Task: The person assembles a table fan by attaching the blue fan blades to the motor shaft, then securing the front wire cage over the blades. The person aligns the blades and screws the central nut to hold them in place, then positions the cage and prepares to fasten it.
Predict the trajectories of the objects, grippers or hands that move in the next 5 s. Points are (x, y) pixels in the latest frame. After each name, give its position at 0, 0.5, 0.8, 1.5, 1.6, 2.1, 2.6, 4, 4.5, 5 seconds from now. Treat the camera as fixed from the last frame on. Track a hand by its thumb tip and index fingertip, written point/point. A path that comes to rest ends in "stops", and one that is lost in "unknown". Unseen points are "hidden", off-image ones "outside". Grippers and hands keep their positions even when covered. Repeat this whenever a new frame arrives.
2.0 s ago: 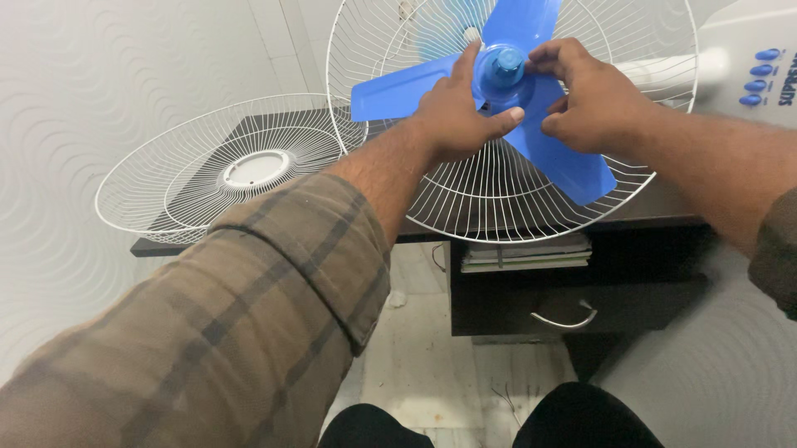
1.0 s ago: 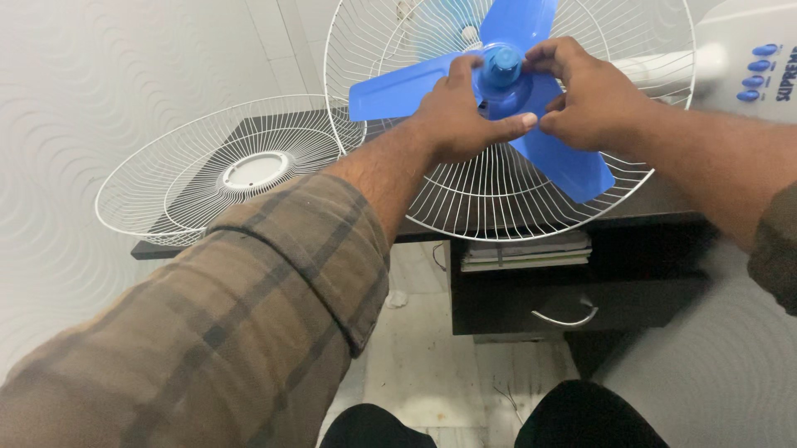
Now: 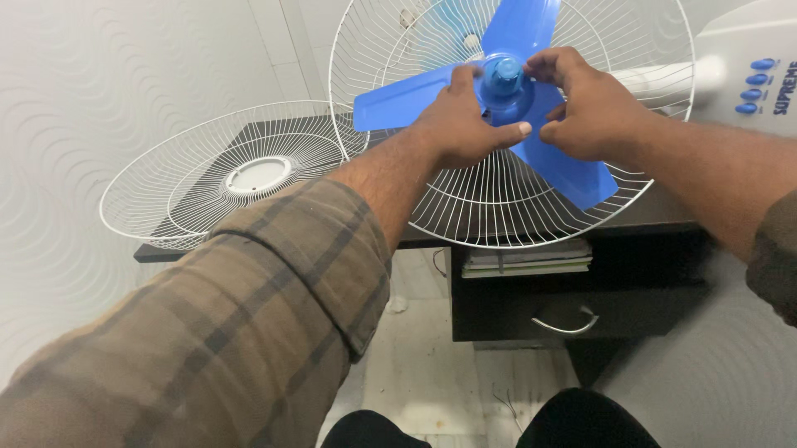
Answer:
left hand: (522, 139)/(474, 84) (519, 135)/(485, 85) (525, 140)/(491, 107) (521, 133)/(496, 75) (519, 136)/(492, 86) (523, 127)/(484, 74) (525, 118)/(483, 55) (353, 147)/(327, 142) (352, 153)/(362, 147) (347, 157)/(365, 160)
right hand: (545, 136)/(538, 63) (545, 131)/(534, 67) (546, 134)/(535, 70) (550, 129)/(537, 67) (548, 129)/(537, 65) (550, 130)/(537, 67) (550, 131)/(538, 70) (537, 131)/(531, 69) (539, 129)/(528, 74) (530, 108)/(532, 60)

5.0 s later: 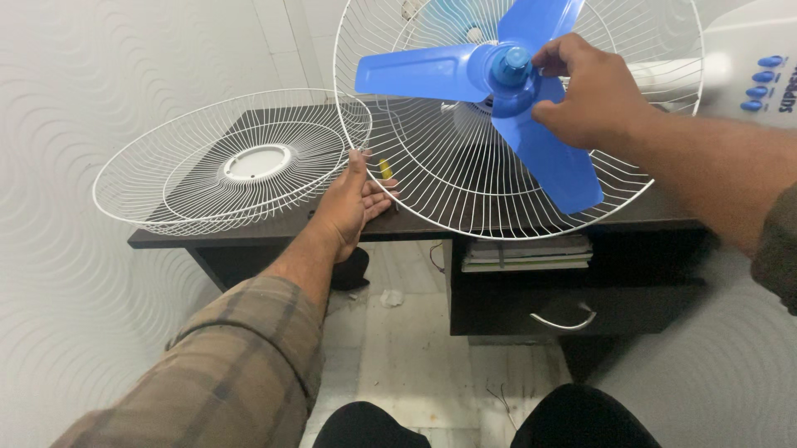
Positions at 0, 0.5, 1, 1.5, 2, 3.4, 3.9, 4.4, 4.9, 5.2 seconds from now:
left hand: (353, 150)/(370, 155) (355, 151)/(379, 165) (354, 141)/(376, 153) (416, 171)/(406, 114) (405, 162)/(382, 96) (425, 191)/(413, 137) (421, 192)/(413, 147) stops
right hand: (541, 108)/(546, 58) (524, 112)/(509, 58) (529, 121)/(512, 64) (529, 126)/(514, 65) (544, 131)/(533, 70) (541, 155)/(517, 83) (543, 159)/(533, 81) (551, 133)/(526, 72) (543, 141)/(520, 83) (541, 151)/(521, 86)

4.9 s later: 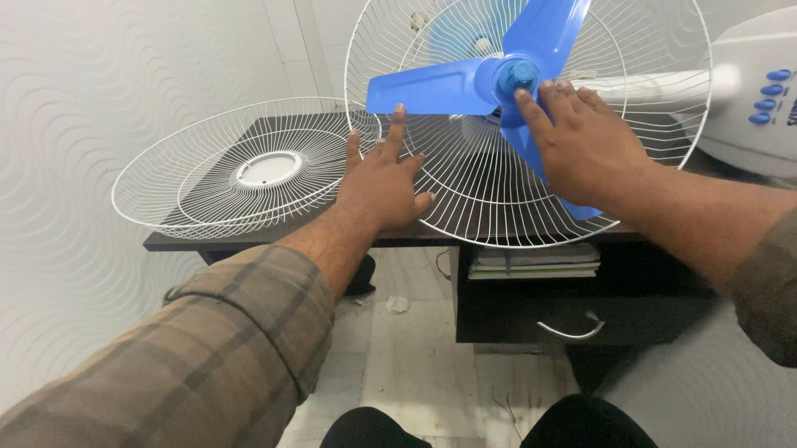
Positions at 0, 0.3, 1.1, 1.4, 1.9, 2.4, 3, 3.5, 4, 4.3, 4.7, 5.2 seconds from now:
right hand: (545, 145)/(522, 89) (543, 155)/(522, 91) (524, 79)/(537, 59) (527, 90)/(524, 67) (515, 100)/(524, 75) (518, 97)/(518, 76) (522, 93)/(517, 72) (516, 95)/(517, 73) (514, 98)/(513, 70) (514, 97)/(507, 70) (523, 94)/(506, 81) (521, 94)/(511, 79)

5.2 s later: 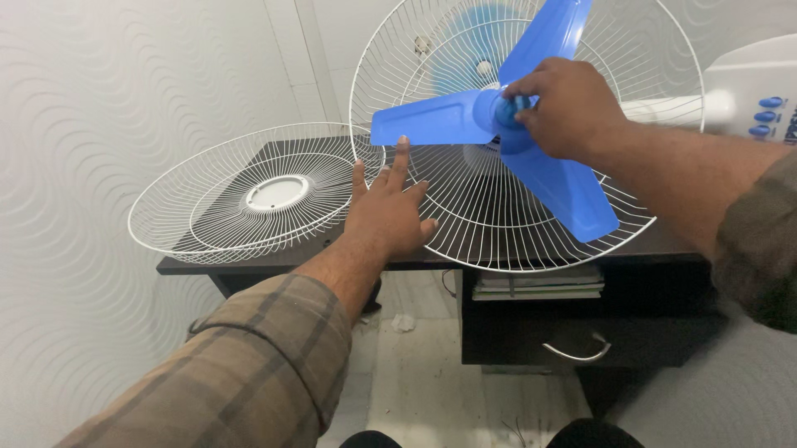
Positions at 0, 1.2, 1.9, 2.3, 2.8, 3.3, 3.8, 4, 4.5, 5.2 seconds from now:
left hand: (434, 223)/(424, 183) (431, 222)/(423, 182) (434, 221)/(425, 182) (433, 221)/(425, 181) (417, 192)/(412, 135) (434, 193)/(426, 129) (429, 217)/(425, 155) stops
right hand: (522, 115)/(512, 100) (527, 112)/(507, 95) (527, 109)/(513, 82) (529, 113)/(514, 120) (520, 112)/(514, 95) (524, 115)/(513, 100) (516, 115)/(524, 88) (526, 117)/(514, 105) (524, 107)/(517, 94) (530, 117)/(516, 92)

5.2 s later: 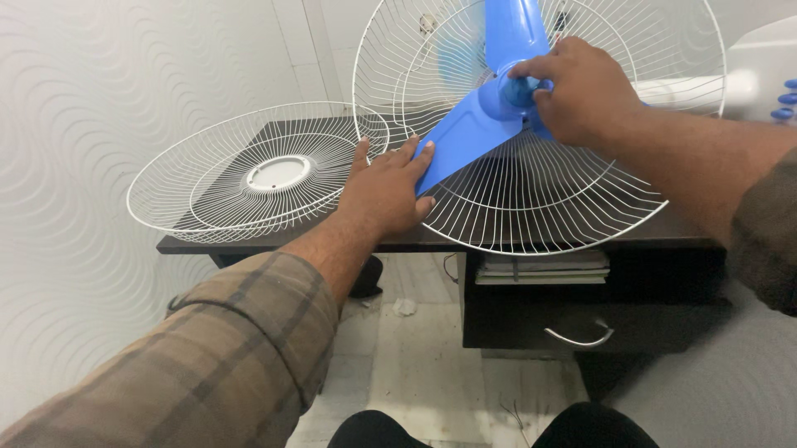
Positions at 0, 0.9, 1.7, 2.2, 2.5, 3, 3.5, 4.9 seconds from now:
right hand: (536, 103)/(523, 77) (521, 98)/(519, 78) (520, 94)/(537, 66) (531, 97)/(529, 72) (517, 103)/(538, 70) (539, 93)/(527, 76) (525, 94)/(540, 65) (522, 98)/(537, 66)

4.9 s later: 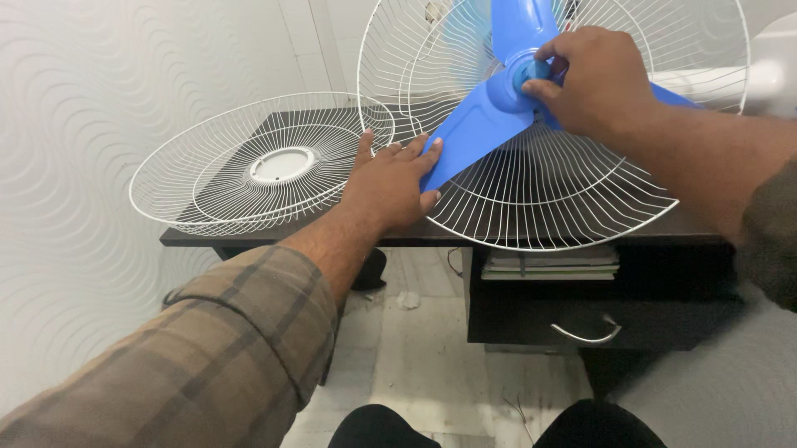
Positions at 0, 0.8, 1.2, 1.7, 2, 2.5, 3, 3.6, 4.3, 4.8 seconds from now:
left hand: (434, 198)/(437, 142) (434, 196)/(437, 143) (433, 196)/(438, 142) (432, 195)/(437, 142) (432, 194)/(437, 142) (433, 194)/(438, 140) (431, 194)/(438, 140) (433, 188)/(430, 130) (376, 163)/(341, 148) (409, 182)/(388, 170)
right hand: (529, 91)/(545, 58) (527, 89)/(547, 62) (542, 98)/(532, 61) (540, 88)/(534, 59) (531, 94)/(537, 49) (537, 86)/(527, 71) (534, 87)/(544, 55) (620, 95)/(647, 70) (772, 116)/(682, 162) (716, 118)/(639, 147)

